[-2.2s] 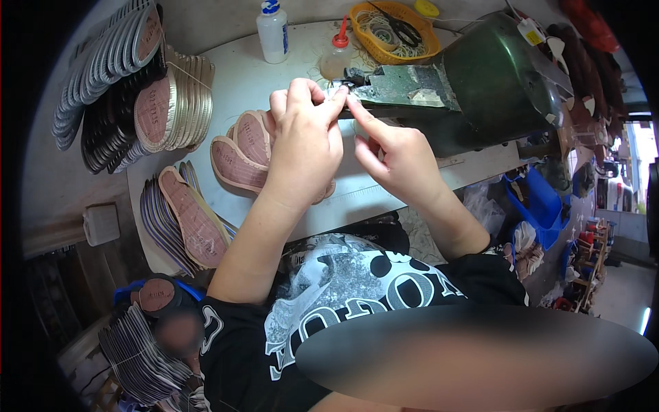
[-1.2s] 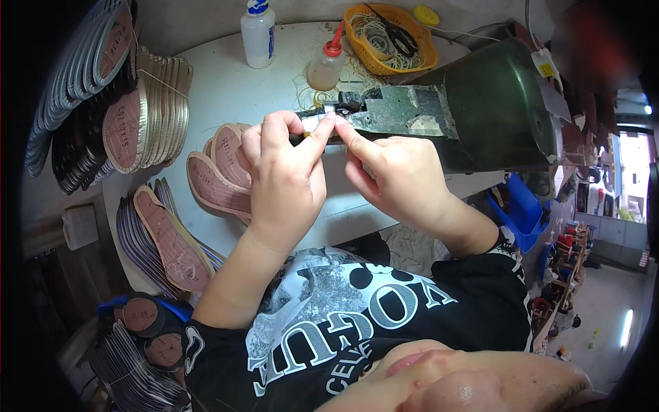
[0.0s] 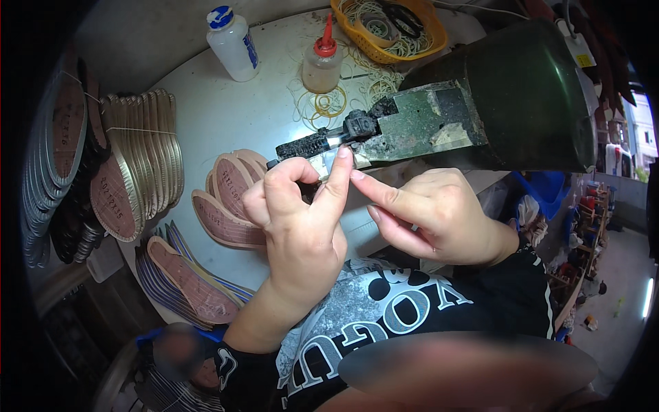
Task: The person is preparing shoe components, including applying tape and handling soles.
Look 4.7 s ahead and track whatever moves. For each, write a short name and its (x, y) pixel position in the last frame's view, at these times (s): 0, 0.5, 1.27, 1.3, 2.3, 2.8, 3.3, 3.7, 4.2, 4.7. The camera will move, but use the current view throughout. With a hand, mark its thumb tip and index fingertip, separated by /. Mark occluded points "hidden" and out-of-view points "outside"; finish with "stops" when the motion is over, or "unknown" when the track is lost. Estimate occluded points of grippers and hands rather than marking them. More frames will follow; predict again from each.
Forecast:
small silver-gray patch: (332, 160) (334, 161) (338, 159) (338, 157) (331, 186) (345, 173) (351, 159) (356, 158) (358, 154) (360, 144)
left hand: (324, 202)/(348, 155) (323, 203)/(343, 159) (327, 197)/(307, 157) (326, 195)/(306, 154) (329, 190)/(328, 177) (336, 182)/(324, 175) (343, 163)/(330, 162) (346, 163)/(336, 161) (349, 161)/(337, 158) (351, 152)/(337, 149)
right hand: (381, 214)/(357, 175) (381, 199)/(367, 169) (357, 169)/(367, 167) (357, 169)/(367, 167) (352, 198)/(354, 188) (360, 180)/(363, 182) (364, 165)/(375, 169) (369, 167)/(380, 171) (368, 161)/(387, 170) (366, 155)/(383, 160)

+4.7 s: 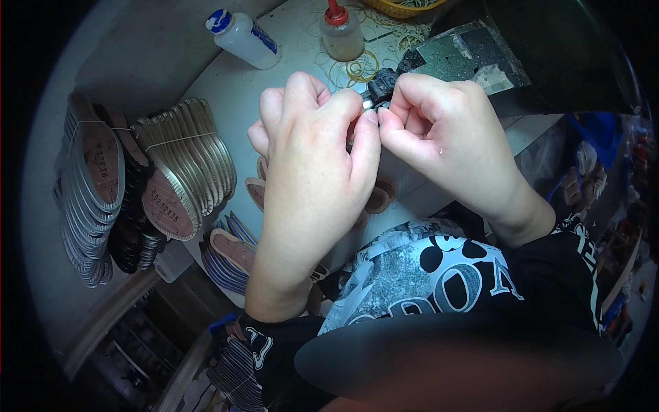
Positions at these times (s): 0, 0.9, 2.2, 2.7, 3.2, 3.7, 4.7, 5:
roll of beige masking tape: outside outside outside outside outside (407, 15) (488, 103) (477, 130)
left hand: (368, 121)/(355, 120) (344, 130)/(337, 127) (366, 159)/(373, 122) (388, 154)/(375, 112) (401, 118)/(358, 89) (409, 115)/(384, 86) (371, 116)/(347, 88) (384, 113)/(351, 82)
right hand: (383, 122)/(403, 123) (395, 115)/(416, 129) (420, 161)/(382, 116) (426, 145)/(408, 124) (417, 17)/(427, 9) outside (527, 140)/(520, 122) (512, 147)/(505, 134)

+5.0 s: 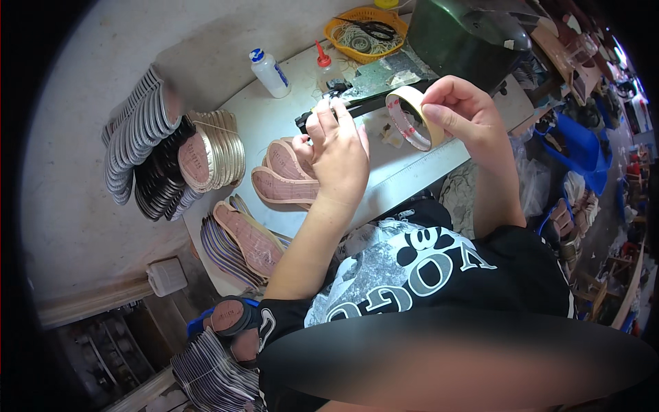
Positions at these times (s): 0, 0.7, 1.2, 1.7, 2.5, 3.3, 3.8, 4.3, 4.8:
roll of beige masking tape: (414, 117) (378, 113) (337, 138) (301, 149) (298, 173) (312, 162) (311, 165) (312, 161) (309, 159)
left hand: (361, 128)/(337, 103) (349, 140)/(323, 109) (339, 176)/(341, 149) (259, 163)/(278, 131) (254, 161)/(274, 181) (343, 186)/(314, 161) (347, 180)/(336, 161) (350, 180)/(344, 160) (350, 175)/(341, 159)
right hand: (428, 111)/(422, 105) (421, 82)/(401, 69) (374, 114)/(352, 103) (330, 165)/(329, 135) (332, 197)/(315, 148) (341, 191)/(332, 169) (341, 165)/(333, 150) (346, 161)/(343, 154) (349, 158)/(347, 149)

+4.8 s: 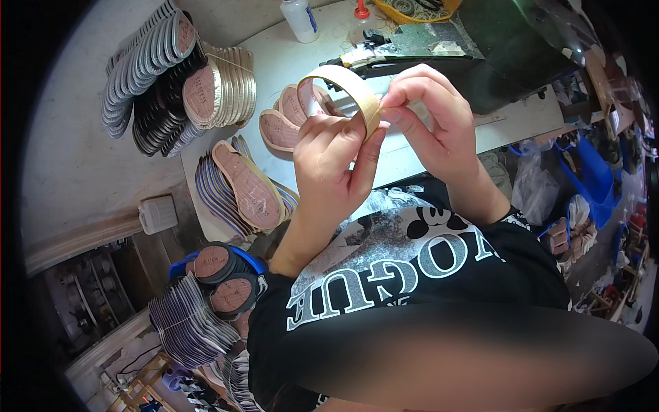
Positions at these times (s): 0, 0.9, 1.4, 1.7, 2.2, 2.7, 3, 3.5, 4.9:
roll of beige masking tape: (339, 105) (328, 102) (326, 100) (333, 103) (361, 109) (343, 129) (337, 140) (348, 132) (333, 128)
short strip of masking tape: hidden hidden hidden hidden hidden (367, 133) (364, 113) (362, 128) (455, 110)
left hand: (380, 134)/(375, 113) (374, 126)/(364, 111) (366, 126)/(355, 118) (372, 128)/(362, 117) (376, 130)/(374, 127) (355, 130)/(350, 125) (355, 130)/(357, 126) (354, 134)/(349, 106) (342, 157)/(339, 153)
right hand: (385, 113)/(387, 102) (374, 103)/(377, 96) (364, 115)/(373, 93) (368, 114)/(378, 103) (381, 98)/(384, 81) (375, 143)/(393, 135) (373, 113)/(386, 88) (371, 125)/(367, 112) (457, 121)/(458, 124)

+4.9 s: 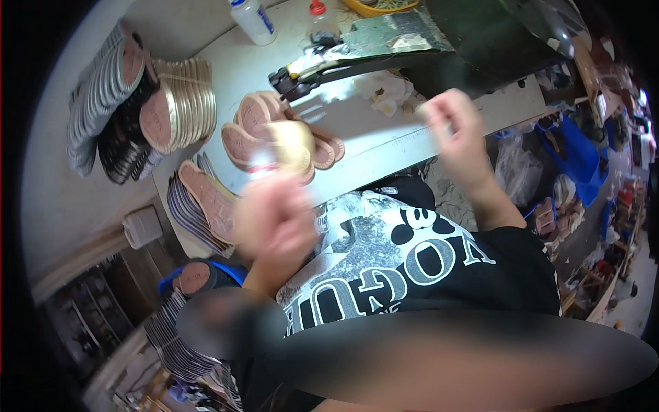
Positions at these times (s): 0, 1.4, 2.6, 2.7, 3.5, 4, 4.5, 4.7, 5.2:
short strip of masking tape: (421, 111) hidden (318, 85) (318, 85) (317, 78) (316, 78) (314, 78) (314, 71) (314, 71)
left hand: (294, 183)/(292, 179) (313, 145)/(309, 140) (308, 96)/(304, 108) (309, 95)/(304, 108) (308, 88)/(300, 105) (305, 89)/(299, 107) (300, 91)/(289, 110) (302, 102)/(296, 91) (314, 117)/(312, 86)
right hand: (423, 123)/(425, 126) (324, 150)/(297, 125) (335, 85)/(344, 93) (335, 84)/(345, 92) (336, 79)/(348, 89) (335, 80)/(347, 88) (334, 76)/(353, 87) (329, 94)/(347, 97) (334, 113)/(337, 108)

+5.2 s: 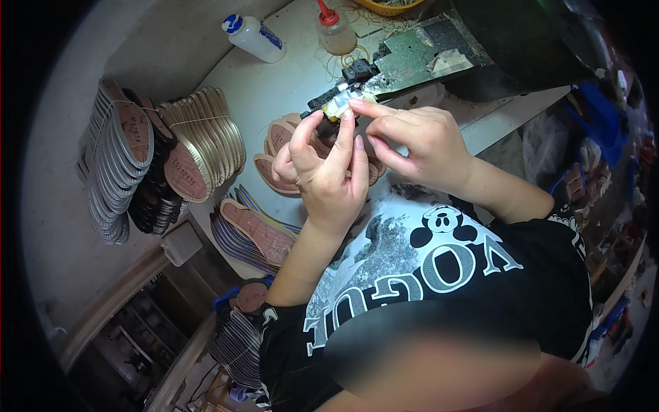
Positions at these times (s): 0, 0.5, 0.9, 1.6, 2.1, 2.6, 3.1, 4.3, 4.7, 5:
left hand: (357, 145)/(351, 115) (361, 142)/(356, 108) (374, 137)/(366, 103) (368, 149)/(355, 108) (352, 150)/(346, 116) (332, 165)/(346, 118) (322, 166)/(345, 124) (342, 115)/(321, 110) stops
right hand: (379, 141)/(382, 136) (385, 138)/(389, 133) (385, 140)/(385, 134) (385, 142)/(387, 135) (393, 130)/(396, 124) (389, 147)/(386, 137) (400, 150)/(396, 140) (375, 103)/(387, 97) (369, 105)/(381, 99) (369, 106)/(381, 100)

